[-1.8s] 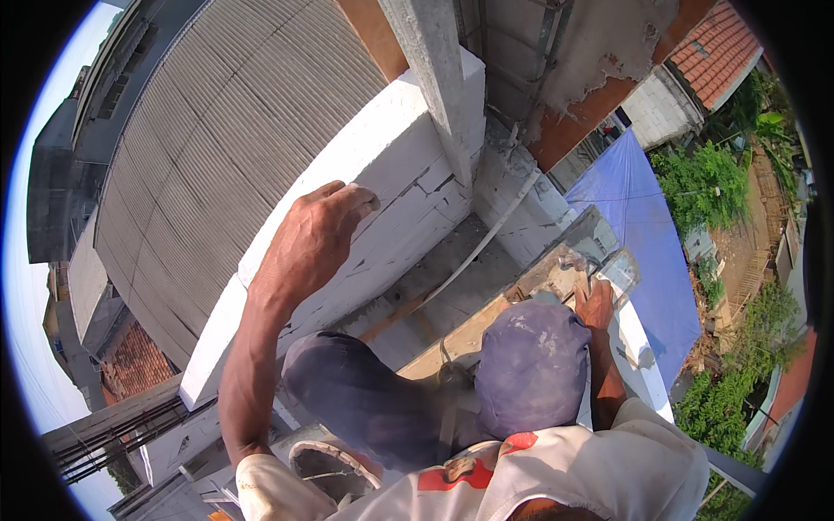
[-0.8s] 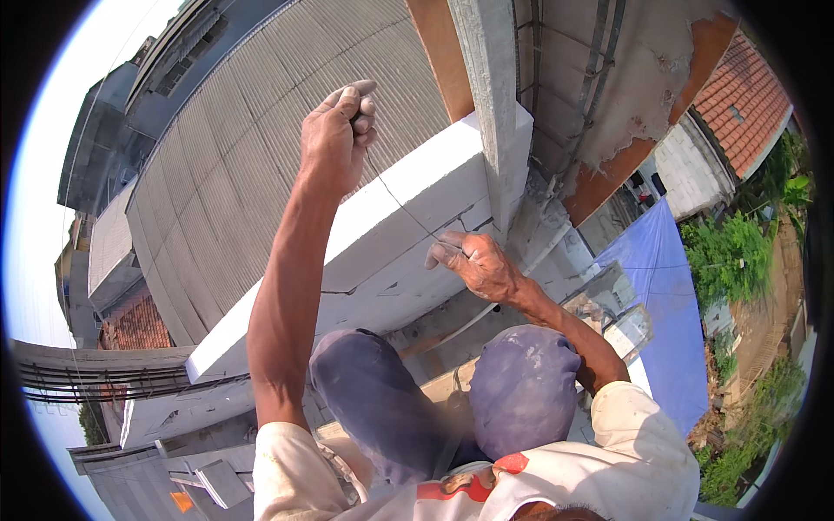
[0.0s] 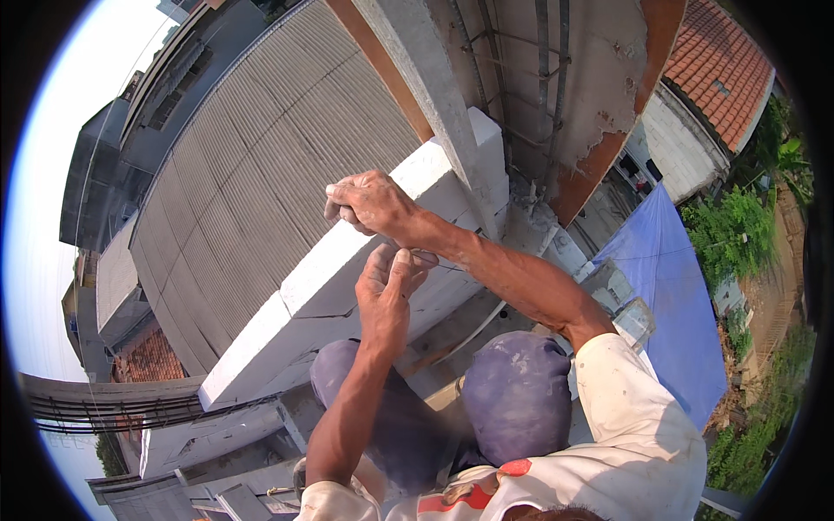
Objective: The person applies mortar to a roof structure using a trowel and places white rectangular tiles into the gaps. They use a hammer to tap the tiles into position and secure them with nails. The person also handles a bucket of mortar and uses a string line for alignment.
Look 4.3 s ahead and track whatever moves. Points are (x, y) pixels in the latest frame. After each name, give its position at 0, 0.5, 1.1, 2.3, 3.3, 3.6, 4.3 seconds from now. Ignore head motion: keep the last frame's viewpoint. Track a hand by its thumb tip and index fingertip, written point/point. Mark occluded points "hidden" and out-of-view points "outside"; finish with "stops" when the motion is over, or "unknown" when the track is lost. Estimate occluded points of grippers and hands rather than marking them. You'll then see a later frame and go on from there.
thin dark tie wire: (437, 264) (352, 235) hidden (377, 205) (424, 212) (419, 211) (425, 208)
left hand: (405, 251)/(411, 242) (333, 140)/(336, 139) (394, 64)/(400, 68) (394, 157)/(392, 156) (425, 157)/(420, 166) stops
right hand: (334, 188)/(337, 219) (531, 223)/(528, 216) (566, 51)/(564, 46) (581, 87)/(578, 80) (608, 127)/(602, 118) (628, 159)/(626, 159) (607, 168)/(605, 171)

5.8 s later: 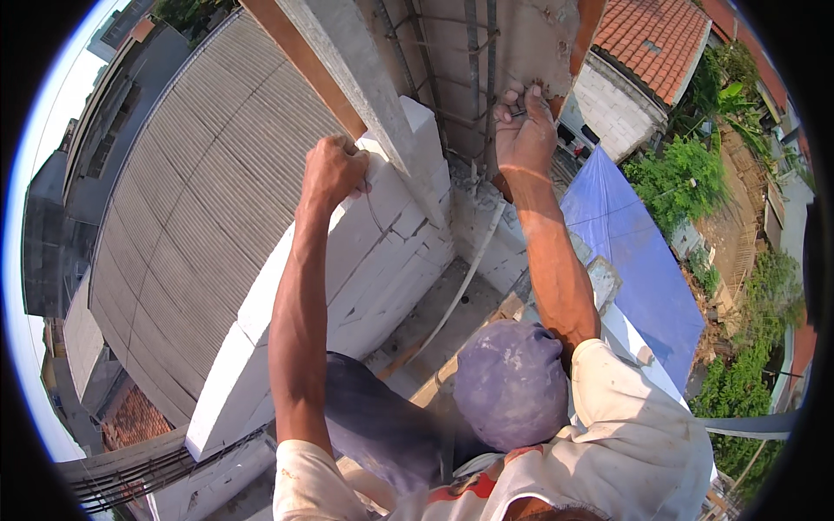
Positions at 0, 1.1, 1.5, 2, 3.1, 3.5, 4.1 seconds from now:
thin dark tie wire: (370, 206) (370, 207) (368, 207) (368, 207) (382, 191) (387, 186) (380, 173)
left hand: (364, 155)/(362, 165) (361, 154)/(359, 164) (360, 153)/(360, 164) (359, 154)/(361, 164) (368, 151)/(363, 157) (369, 151)/(364, 156) (357, 148)/(342, 126)
right hand: (537, 87)/(534, 83) (483, 97)/(475, 99) (483, 95)/(466, 97) (450, 86)/(457, 89) (436, 172)/(451, 167) (402, 201)/(407, 203) (411, 201)/(402, 196)

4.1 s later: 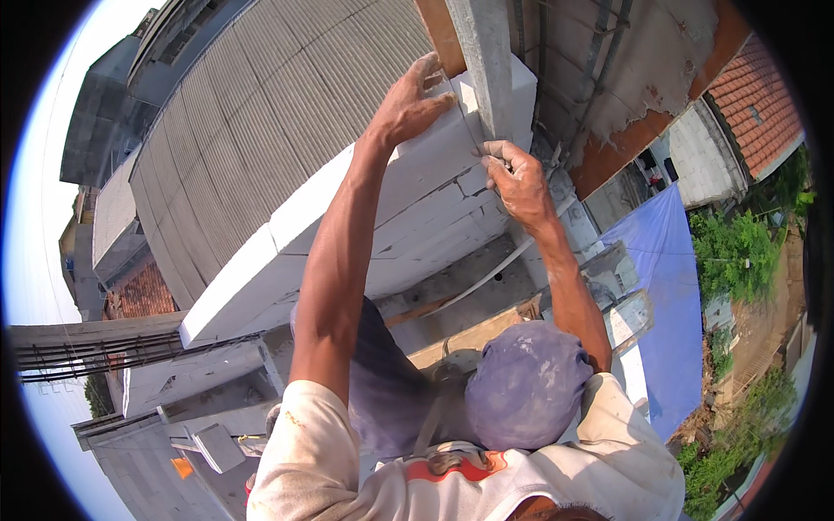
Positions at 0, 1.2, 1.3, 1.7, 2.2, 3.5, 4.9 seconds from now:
small metal nail: hidden hidden hidden hidden (515, 166) (497, 156) (484, 158)
left hand: (448, 88)/(438, 62) (446, 77)/(451, 67) (446, 78)/(452, 69) (450, 97)/(444, 87) (479, 148)/(478, 149) (481, 148)/(482, 149) (471, 164)/(474, 156)
right hand: (486, 159)/(479, 151) (485, 161)/(476, 160) (491, 162)/(481, 163) (499, 162)/(492, 161) (518, 160)/(502, 148) (496, 169)/(498, 161) (488, 161)/(486, 162)

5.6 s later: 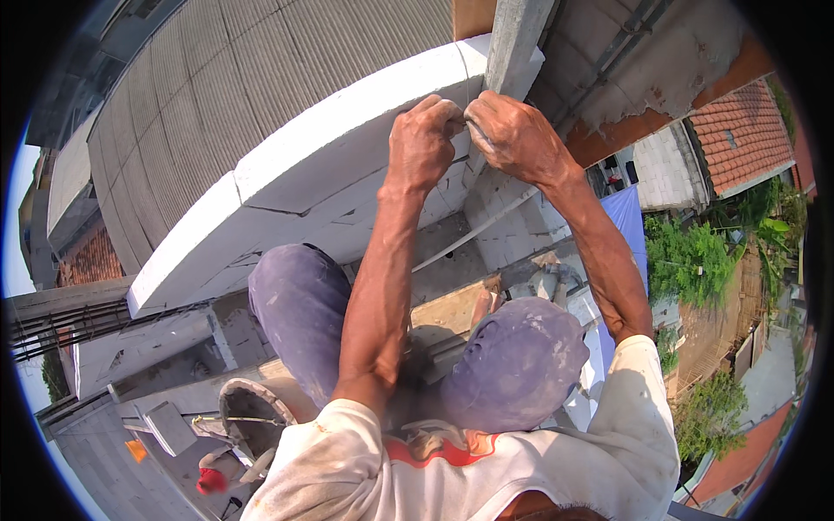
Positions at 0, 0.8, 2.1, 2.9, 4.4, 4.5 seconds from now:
right hand: (476, 126)/(476, 116) (485, 136)/(498, 115) (460, 105)/(460, 113) (471, 101)/(465, 116) (545, 329)/(563, 323) (545, 329)/(563, 323)

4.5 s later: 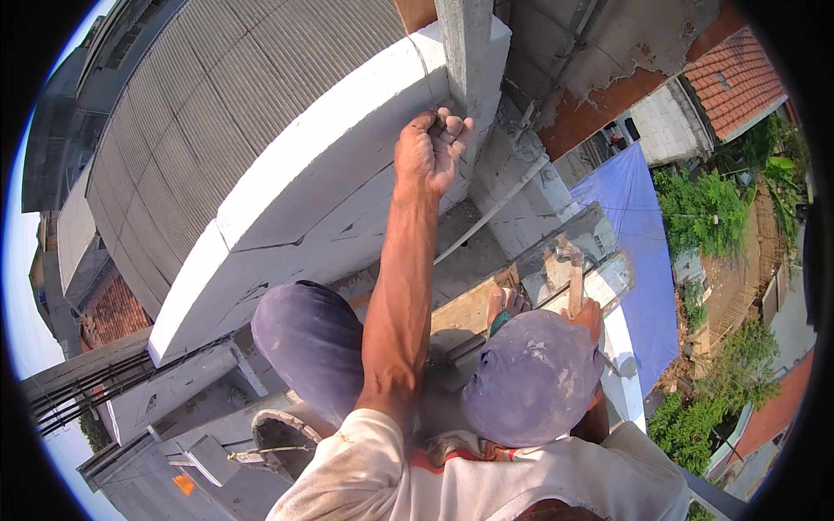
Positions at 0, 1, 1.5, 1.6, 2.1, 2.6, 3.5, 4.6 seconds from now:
claw hammer with wooden handle: (576, 268) (516, 184) (506, 179) (491, 169) (505, 165) (508, 163) (520, 171) (511, 172)
left hand: (435, 116)/(439, 113) (437, 112)/(443, 110) (441, 111)/(447, 106) (440, 112)/(445, 106) (438, 111)/(447, 105) (440, 109)/(447, 101) (394, 23)/(400, 17) (394, 36)/(410, 21)
right hand: (566, 314)/(584, 305) (492, 215)/(500, 204) (478, 204)/(489, 183) (477, 200)/(487, 181) (482, 198)/(492, 168) (485, 196)/(497, 165) (499, 213)/(509, 212) (481, 199)/(485, 192)

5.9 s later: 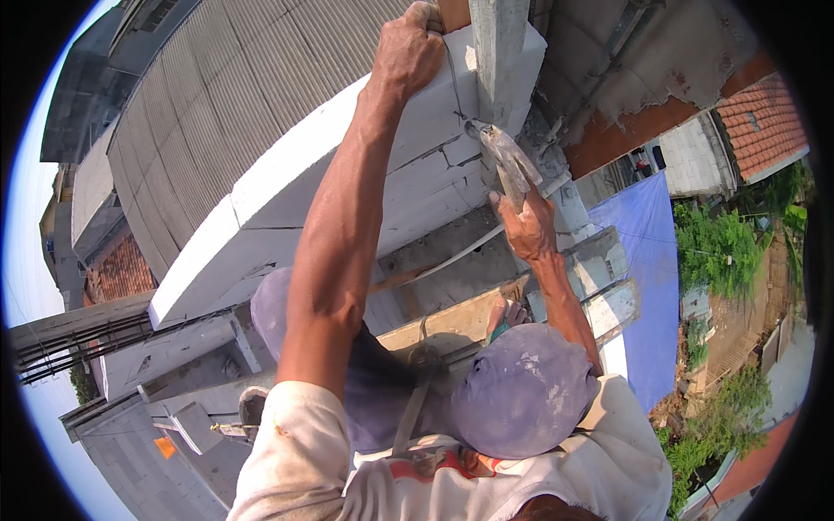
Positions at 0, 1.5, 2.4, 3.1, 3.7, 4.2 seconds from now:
claw hammer with wooden handle: (511, 167) (519, 168) (552, 273) (550, 312) hidden hidden
left hand: (437, 30)/(437, 8) (431, 30)/(445, 14) (428, 37)/(446, 21) (437, 32)/(448, 26) (351, 295)/(367, 269) (299, 335)/(291, 307)
right hand: (497, 195)/(505, 179) (489, 187)/(499, 179) (548, 304)/(564, 301) (543, 344)/(558, 338) (602, 304)/(559, 264) (456, 291)/(455, 296)

